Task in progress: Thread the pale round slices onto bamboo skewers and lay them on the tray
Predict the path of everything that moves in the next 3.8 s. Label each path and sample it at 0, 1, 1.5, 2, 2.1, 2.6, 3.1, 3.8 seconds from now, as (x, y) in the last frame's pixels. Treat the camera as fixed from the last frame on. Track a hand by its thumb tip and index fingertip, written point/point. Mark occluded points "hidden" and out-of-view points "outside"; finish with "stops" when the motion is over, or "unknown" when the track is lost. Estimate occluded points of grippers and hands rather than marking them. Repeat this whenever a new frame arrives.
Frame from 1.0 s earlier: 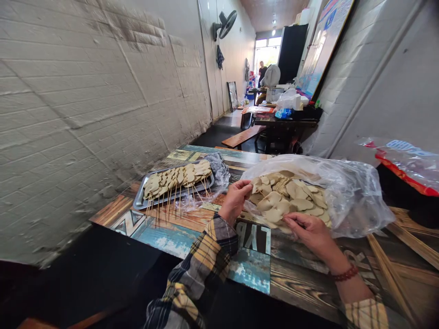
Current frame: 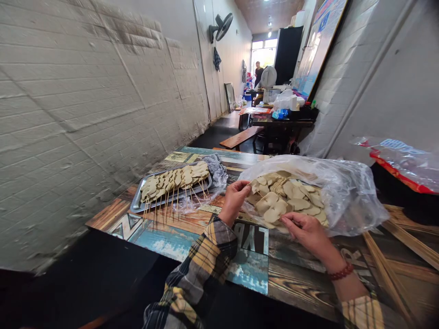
pale round slice: (253, 186) (254, 187) (261, 196) (262, 202) stops
left hand: (255, 186)/(253, 187) (256, 186)/(252, 192) (264, 192)/(258, 199) (265, 195)/(255, 197) (265, 195)/(256, 195) (262, 191)/(260, 194) (264, 193)/(262, 195) (267, 196)/(263, 198)

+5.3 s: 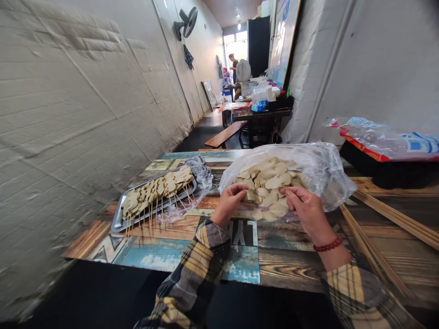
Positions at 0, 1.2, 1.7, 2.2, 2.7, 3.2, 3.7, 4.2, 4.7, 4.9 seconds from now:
bamboo skewer loaded with pale slices: (276, 181) (275, 182) (275, 183) (275, 181) (271, 197) (267, 248) (263, 251) (262, 250) (263, 248) (264, 245)
pale round slice: (250, 195) (244, 186) (248, 184) (245, 186) (243, 188) (241, 218) (240, 220) (238, 221) (242, 219) (246, 220)
left hand: (249, 193)/(249, 190) (244, 188)/(239, 187) (249, 193)/(255, 191) (258, 193)/(261, 193) (245, 190)/(244, 191) (238, 219)/(234, 216) (238, 220)/(232, 217) (235, 222)/(231, 219) (244, 221)/(239, 220) (247, 223)/(242, 222)
right hand: (285, 190)/(280, 193) (283, 192)/(277, 195) (282, 192)/(277, 194) (281, 190)/(276, 193) (281, 207)/(275, 210) (286, 276)/(277, 271) (280, 273)/(274, 269) (278, 271)/(273, 266) stops

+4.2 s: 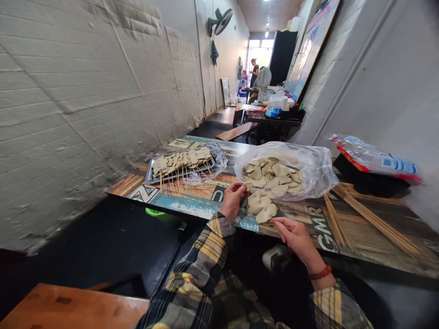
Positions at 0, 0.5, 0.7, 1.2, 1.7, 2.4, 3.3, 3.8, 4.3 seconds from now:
pale round slice: (249, 186) (252, 187) (254, 187) (251, 188) (249, 189) (251, 190) (253, 190) (255, 193) (255, 194)
left hand: (248, 185)/(243, 186) (254, 187)/(249, 188) (256, 188)/(251, 189) (249, 187)/(243, 188) (249, 187)/(245, 187) (251, 188)/(247, 189) (252, 187)/(249, 188) (253, 188)/(252, 194) (251, 186)/(251, 194)

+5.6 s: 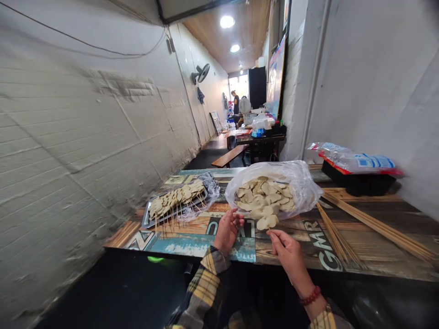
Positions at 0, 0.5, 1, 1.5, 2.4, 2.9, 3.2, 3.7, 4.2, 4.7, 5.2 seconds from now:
bamboo skewer loaded with pale slices: (266, 221) (254, 217) (254, 218) (253, 218) (230, 215) (191, 195) (189, 188) (191, 189) (191, 189) hidden hidden
pale round slice: (264, 213) (250, 216) (251, 215) (246, 214) (224, 211) (185, 190) (184, 184) hidden hidden hidden hidden
left hand: (235, 209)/(238, 210) (248, 218)/(249, 219) (252, 223)/(248, 223) (241, 215)/(240, 214) (218, 206)/(218, 207) (182, 190)/(180, 191) (181, 183)/(178, 184) (185, 203)/(187, 204) (212, 211)/(213, 213) (267, 199)/(266, 201) (301, 239)/(304, 242)
right hand: (270, 232)/(265, 235) (258, 227)/(255, 231) (258, 227)/(256, 231) (259, 231)/(256, 234) (242, 233)/(242, 239) (203, 205)/(204, 212) (199, 196)/(198, 203) (204, 203)/(201, 205) (218, 209)/(214, 211) (294, 229)/(287, 230) (338, 240)/(340, 245)

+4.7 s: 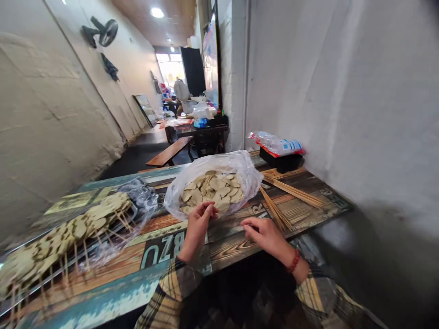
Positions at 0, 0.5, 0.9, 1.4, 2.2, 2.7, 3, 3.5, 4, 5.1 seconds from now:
small bundle of bamboo skewers: (276, 210) (272, 211) (262, 209) (256, 205) (262, 207) (270, 198) (277, 212) stops
single bamboo skewer: hidden hidden hidden hidden (181, 249) (187, 233) (203, 231) (233, 236) (228, 227) (226, 221)
left hand: (215, 204)/(215, 204) (253, 232)/(255, 233) (263, 236)/(260, 231) (241, 226)/(246, 227) (172, 256)/(168, 270) (181, 240)/(177, 252) (197, 234)/(195, 243) (191, 205)/(193, 209) (195, 201)/(195, 201) (200, 203)/(191, 191)
right hand: (245, 225)/(240, 227) (278, 218)/(280, 222) (259, 222)/(261, 233) (250, 220)/(243, 220) (260, 205)/(257, 206) (258, 202)/(253, 200) (215, 229)/(206, 226) (210, 203)/(210, 206) (207, 196)/(208, 202) (206, 198)/(205, 201)

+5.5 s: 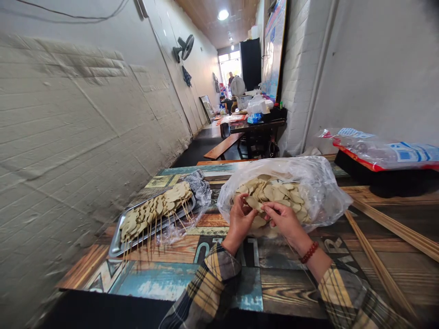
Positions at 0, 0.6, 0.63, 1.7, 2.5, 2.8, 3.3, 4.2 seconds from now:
single bamboo skewer: (285, 243) (285, 236) (287, 236) (286, 241) (284, 239) (284, 238) (281, 238) (271, 234)
pale oval slice: (253, 203) (258, 206) (260, 206) (255, 205) (253, 206) (251, 204) (247, 202) (245, 199)
left hand: (257, 212)/(249, 196) (259, 209)/(254, 193) (260, 209)/(256, 195) (257, 208)/(253, 206) (258, 209)/(252, 211) (253, 205)/(249, 205) (249, 203)/(248, 204) (248, 203)/(243, 201)
right hand: (261, 206)/(260, 208) (266, 205)/(263, 209) (266, 205)/(263, 209) (265, 207)/(263, 209) (264, 208)/(262, 211) (265, 207)/(262, 209) (262, 209)/(260, 212) (257, 218)/(253, 216)

